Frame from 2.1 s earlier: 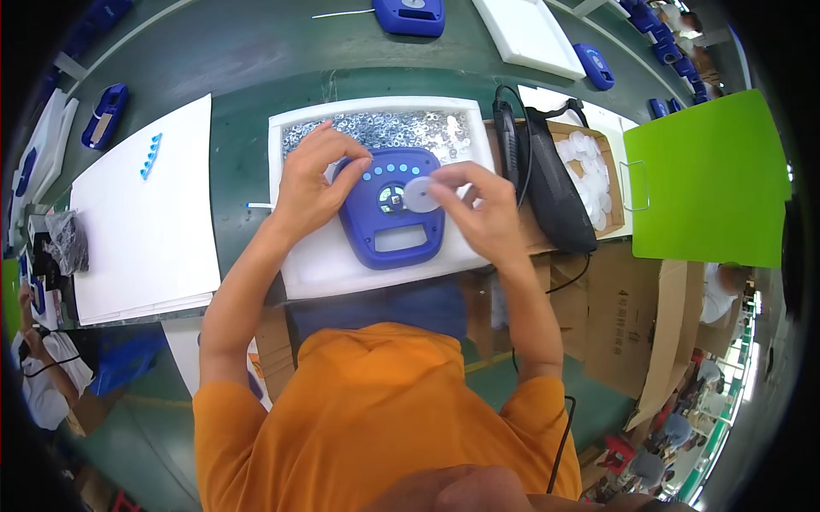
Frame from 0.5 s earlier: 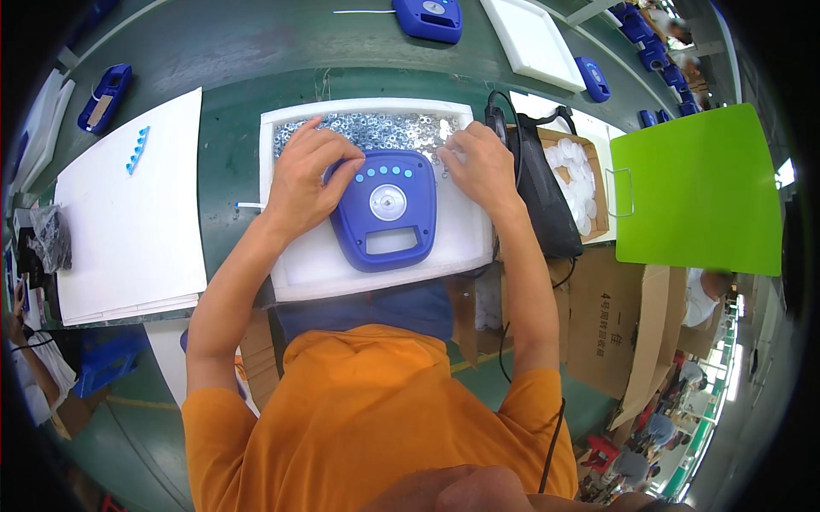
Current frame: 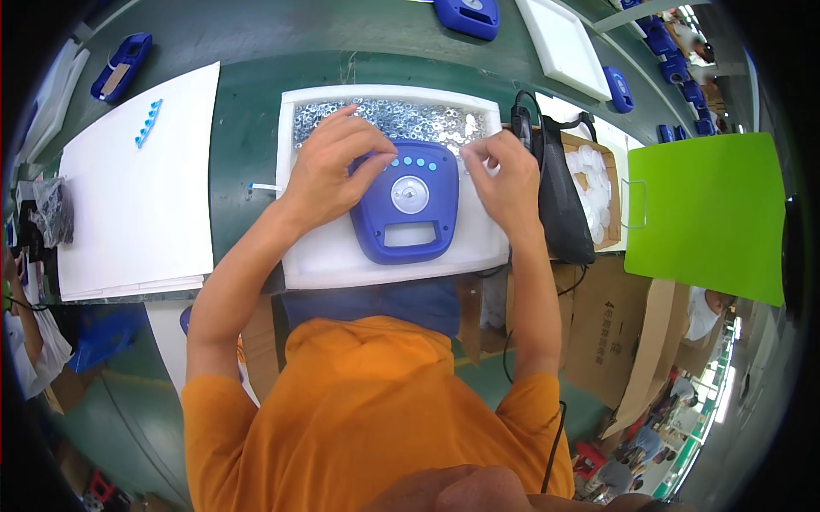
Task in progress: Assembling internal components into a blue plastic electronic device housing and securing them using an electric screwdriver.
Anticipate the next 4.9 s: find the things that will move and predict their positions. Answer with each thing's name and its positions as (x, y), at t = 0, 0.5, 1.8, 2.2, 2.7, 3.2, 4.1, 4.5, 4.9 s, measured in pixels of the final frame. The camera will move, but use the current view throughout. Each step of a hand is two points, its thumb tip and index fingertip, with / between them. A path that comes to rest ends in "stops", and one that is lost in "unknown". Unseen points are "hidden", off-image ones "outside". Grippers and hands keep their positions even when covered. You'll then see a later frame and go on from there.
black electric screwdriver: (521, 131) (521, 131) (521, 131) (521, 131) (521, 131) (521, 131) (521, 131) (531, 146) (594, 168)
left hand: (382, 156)/(382, 153) (399, 180)/(400, 174) (397, 219)/(397, 197) (400, 229)/(400, 187) (399, 233)/(405, 187) (396, 235)/(397, 195) (394, 218)/(392, 198) (401, 217)/(398, 205) (385, 201)/(390, 195)
right hand: (465, 155)/(470, 151) (418, 204)/(419, 201) (418, 240)/(426, 214) (409, 246)/(433, 235) (403, 251)/(434, 246) (405, 249)/(433, 244) (417, 232)/(439, 223) (512, 162)/(538, 155) (593, 157)/(596, 141)

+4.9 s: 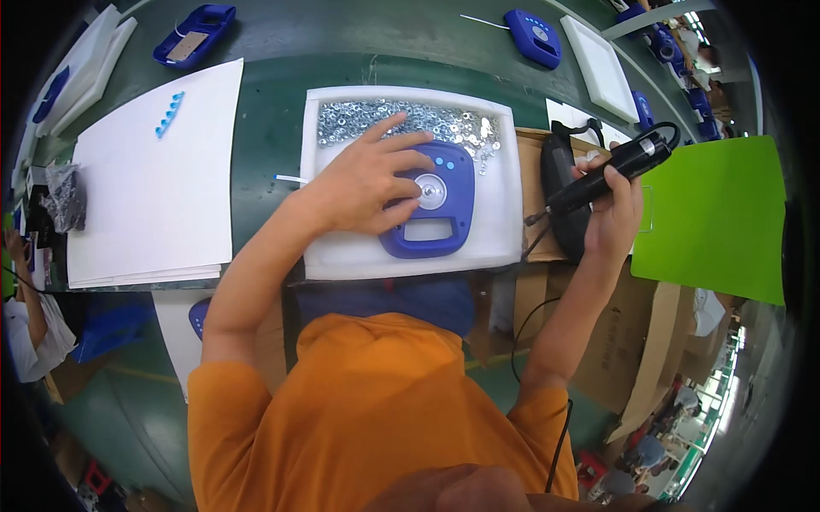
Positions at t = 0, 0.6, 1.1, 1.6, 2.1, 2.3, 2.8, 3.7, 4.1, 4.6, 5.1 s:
blue plastic device housing: (427, 200) (427, 200) (427, 200) (427, 200) (427, 200) (427, 200) (433, 202) outside (497, 24) stops
blue plastic device housing: (195, 36) (195, 36) (195, 36) (195, 36) (195, 36) (195, 36) (195, 36) (195, 36) (264, 9) (321, 8) (548, 323)
black electric screwdriver: (607, 175) (537, 186) (509, 174) (506, 162) (590, 144) (575, 143) (530, 157) (543, 152) stops
translucent white plastic disc: (429, 191) (429, 191) (429, 191) (429, 191) (429, 191) (429, 191) (439, 195) outside (502, 17) stops
small metal nut: (429, 191) (429, 191) (429, 191) (429, 191) (429, 191) (429, 191) (442, 196) outside outside stops
left hand: (410, 201)/(414, 196) (403, 202)/(419, 197) (404, 203)/(420, 198) (407, 202)/(416, 199) (398, 196)/(414, 195) (394, 194)/(414, 194) (402, 260)/(407, 237) (383, 21)/outside (244, 56)/(245, 46) outside/(282, 5) (407, 128)/(395, 132)
right hand: (605, 165)/(608, 150) (484, 162)/(525, 146) (443, 189)/(472, 155) (448, 157)/(472, 146) (615, 124)/(597, 108) (567, 126)/(570, 124) (520, 140)/(542, 142) (471, 165)/(475, 162) (460, 164)/(462, 162) (473, 166)/(478, 159) (447, 165)/(462, 111)

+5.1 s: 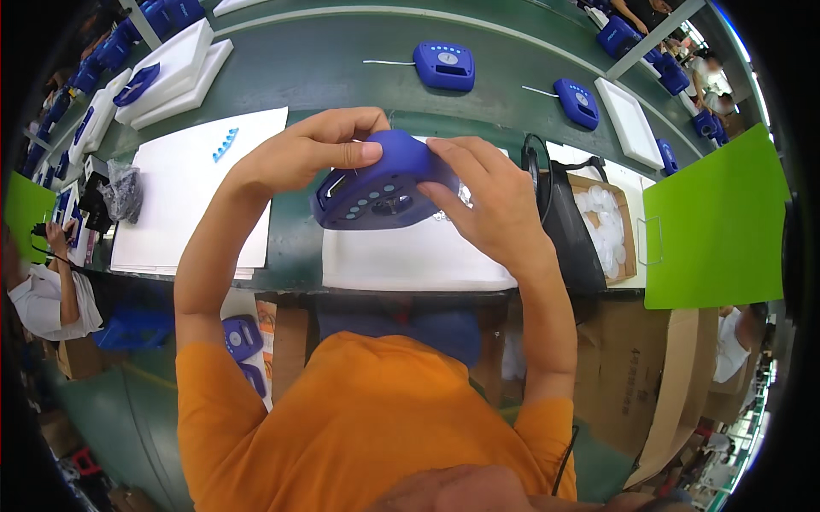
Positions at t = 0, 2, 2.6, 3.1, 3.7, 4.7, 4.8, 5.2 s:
blue plastic device housing: (384, 183) (431, 229) stops
translucent white plastic disc: hidden hidden (500, 209) (434, 224) stops
left hand: (386, 152)/(384, 159) (390, 154)/(390, 152) (410, 190)/(413, 185) (411, 194)/(415, 188) (410, 191)/(413, 186) (425, 213)/(427, 207) (425, 215)/(427, 209) (428, 224)/(432, 218)
right hand: (428, 185)/(432, 141) (579, 202)/(583, 195) (509, 204)/(512, 200) (445, 210)/(449, 201) (492, 197)/(493, 194) (442, 231)/(444, 227) (441, 233)/(442, 228) (462, 229)/(464, 221)

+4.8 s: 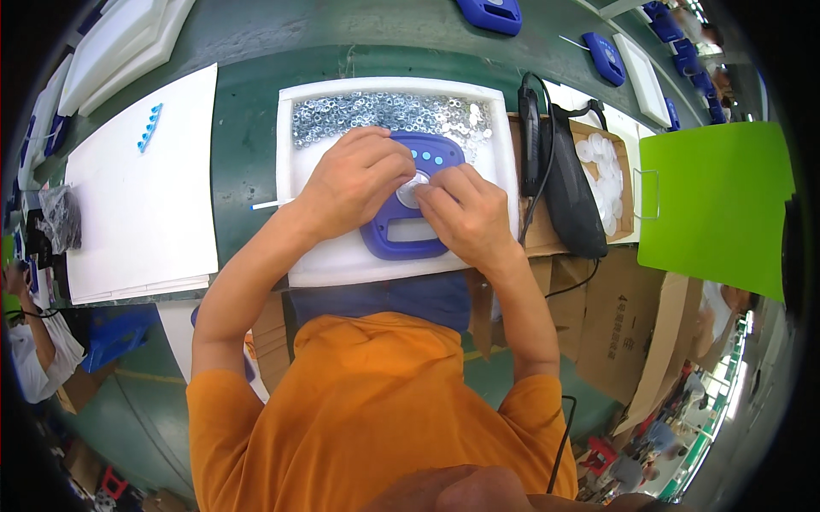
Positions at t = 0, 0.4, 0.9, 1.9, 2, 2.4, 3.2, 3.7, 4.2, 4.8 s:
black electric screwdriver: (528, 138) (528, 138) (528, 138) (528, 138) (528, 138) (528, 138) (528, 138) (528, 128) (614, 179) (517, 169)
left hand: (403, 179)/(406, 172) (407, 189)/(412, 182) (391, 200)/(406, 193) (379, 183)/(406, 177) (380, 185)/(407, 178) (378, 183)/(403, 182) (385, 192)/(400, 189) (384, 192)/(400, 193) (391, 186)/(401, 185) (391, 188)/(403, 188)
right hand: (424, 198)/(426, 194) (451, 192)/(454, 185) (463, 196)/(467, 188) (402, 246)/(412, 219) (401, 247)/(413, 220) (402, 244)/(418, 217) (408, 239)/(421, 213) (516, 146)/(541, 141) (618, 156)/(623, 139) (469, 139)/(502, 126)

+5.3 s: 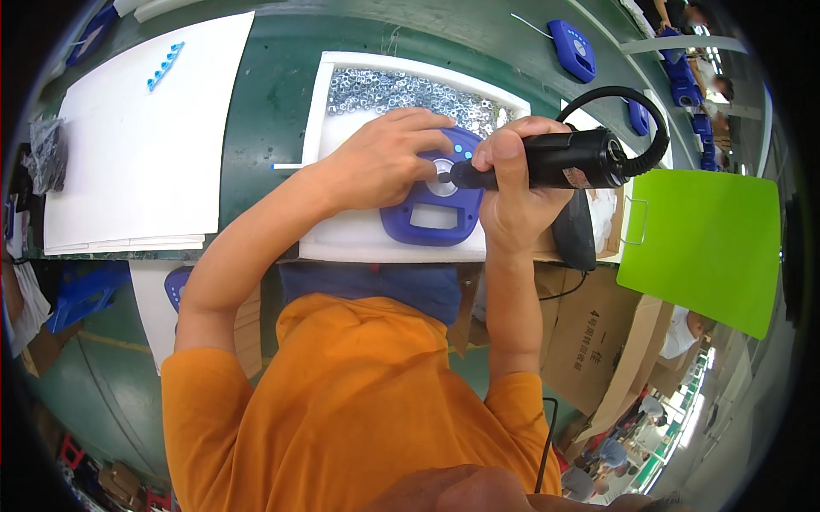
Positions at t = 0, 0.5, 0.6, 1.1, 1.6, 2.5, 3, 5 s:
blue plastic device housing: (434, 186) (434, 186) (434, 186) (434, 186) (439, 185) (465, 36) outside outside
black electric screwdriver: (543, 163) (544, 161) (545, 159) (596, 156) (545, 162) (568, 180) stops
translucent white plastic disc: (441, 177) (441, 177) (441, 177) (441, 177) (445, 177) (475, 28) outside outside
small metal nut: (442, 177) (442, 177) (442, 177) (442, 177) (446, 177) (478, 26) outside outside
left hand: (417, 175)/(424, 175) (413, 177)/(423, 177) (414, 177)/(424, 177) (409, 172)/(424, 173) (405, 175)/(418, 177) (432, 76)/(434, 52) (461, 29)/(464, 8) unknown
right hand: (490, 136)/(519, 129) (484, 135)/(507, 133) (483, 136)/(508, 130) (596, 132)/(594, 130) (536, 136)/(553, 143) (505, 146)/(506, 150) (491, 145)/(491, 148) (404, 148)/(410, 147)

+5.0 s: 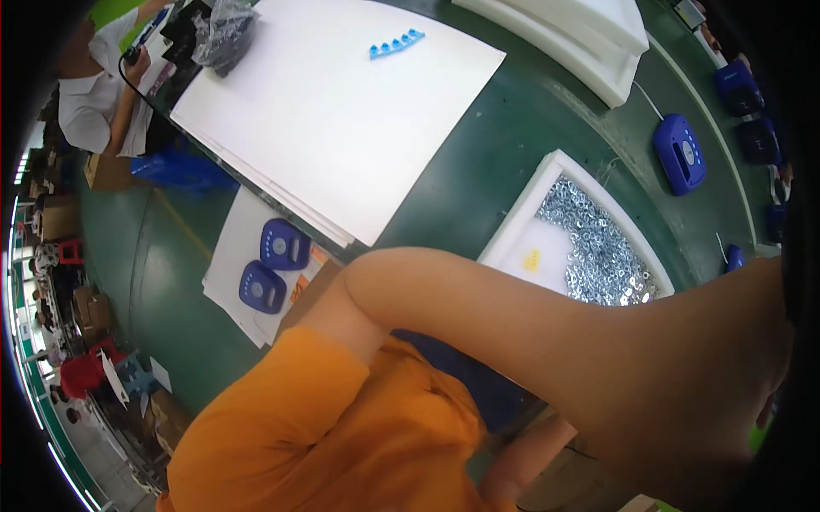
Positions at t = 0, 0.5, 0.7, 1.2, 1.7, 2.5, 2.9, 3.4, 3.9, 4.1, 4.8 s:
right hand: (558, 268)/(562, 270) (524, 322)/(526, 323) (623, 321)/(623, 323) (612, 306)/(608, 310) (616, 310)/(612, 315) (613, 310)/(609, 312) (609, 306)/(607, 310) (606, 305)/(604, 309) (598, 304)/(596, 308) (600, 304)/(598, 308) (571, 345)/(633, 322)

